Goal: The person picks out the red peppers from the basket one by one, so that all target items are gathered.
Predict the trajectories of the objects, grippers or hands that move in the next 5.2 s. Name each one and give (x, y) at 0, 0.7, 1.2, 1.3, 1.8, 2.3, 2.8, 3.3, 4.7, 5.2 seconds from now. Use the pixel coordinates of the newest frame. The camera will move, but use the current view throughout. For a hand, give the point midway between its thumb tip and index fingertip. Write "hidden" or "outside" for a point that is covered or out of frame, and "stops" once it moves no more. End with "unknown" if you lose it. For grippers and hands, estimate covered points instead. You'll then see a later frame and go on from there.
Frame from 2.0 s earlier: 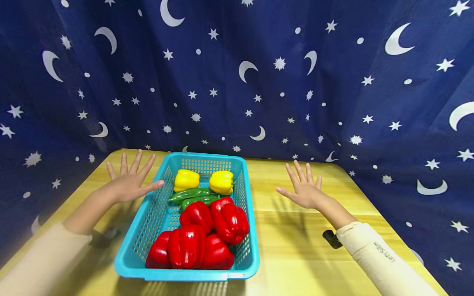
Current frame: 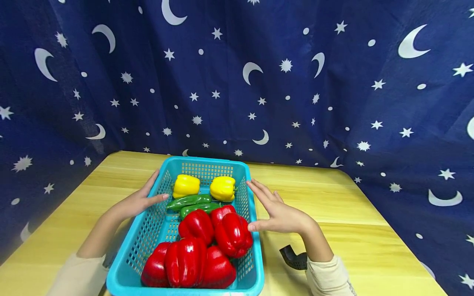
red bell pepper: (234, 235) (234, 235) (234, 235) (234, 235) (235, 237) (235, 238) (235, 239) (237, 229) (259, 196) (266, 188)
right hand: (252, 205) (236, 227) (234, 231) (234, 230) (234, 233) (233, 237) (232, 239) (237, 229) (263, 196) (271, 188)

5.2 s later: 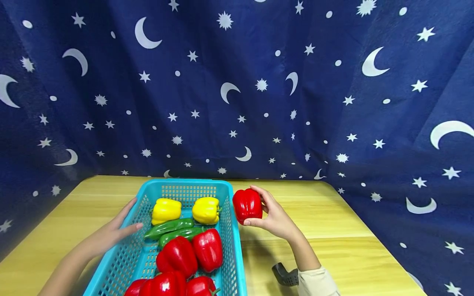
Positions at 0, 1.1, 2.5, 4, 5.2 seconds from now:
red bell pepper: (247, 206) (252, 204) (253, 211) (258, 214) (254, 215)
right hand: (252, 205) (257, 205) (257, 212) (266, 216) (265, 218)

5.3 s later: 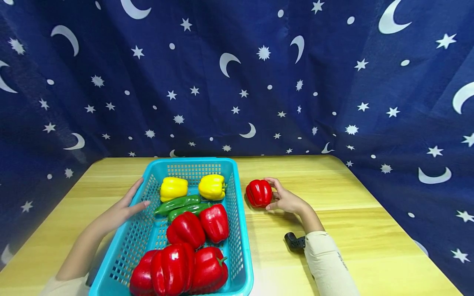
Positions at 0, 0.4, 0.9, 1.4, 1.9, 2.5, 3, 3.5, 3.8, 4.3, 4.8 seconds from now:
right hand: (271, 195) (274, 194) (267, 190) (252, 184) (241, 191) (214, 204) (209, 223) (212, 228) (213, 227) (213, 225) (210, 222)

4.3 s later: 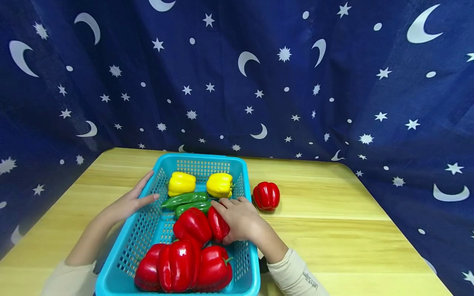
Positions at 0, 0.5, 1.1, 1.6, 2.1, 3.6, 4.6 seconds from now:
red bell pepper: (218, 223) (217, 219) (228, 202) (248, 184) (268, 180) (297, 185) (294, 191)
right hand: (221, 225) (218, 221) (230, 203) (251, 188) (270, 181) (301, 187) (296, 193)

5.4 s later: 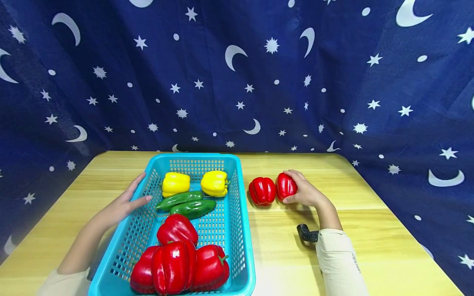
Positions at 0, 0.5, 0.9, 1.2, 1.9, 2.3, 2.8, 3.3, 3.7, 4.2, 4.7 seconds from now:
red bell pepper: (211, 267) (211, 267) (211, 267) (211, 267) (211, 267) (211, 267) (211, 267) (209, 265) (209, 257) (211, 247) (212, 236)
right hand: (290, 188) (290, 188) (290, 188) (289, 187) (289, 181) (261, 185) (214, 245) (209, 263) (215, 247) (208, 254) (212, 248)

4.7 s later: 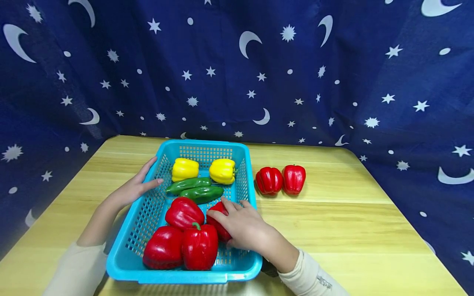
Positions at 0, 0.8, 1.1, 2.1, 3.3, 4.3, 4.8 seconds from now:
red bell pepper: (220, 222) (221, 223) (221, 223) (233, 205) (292, 165) (321, 168) (320, 181)
right hand: (220, 233) (224, 230) (223, 229) (234, 208) (296, 164) (329, 166) (326, 177)

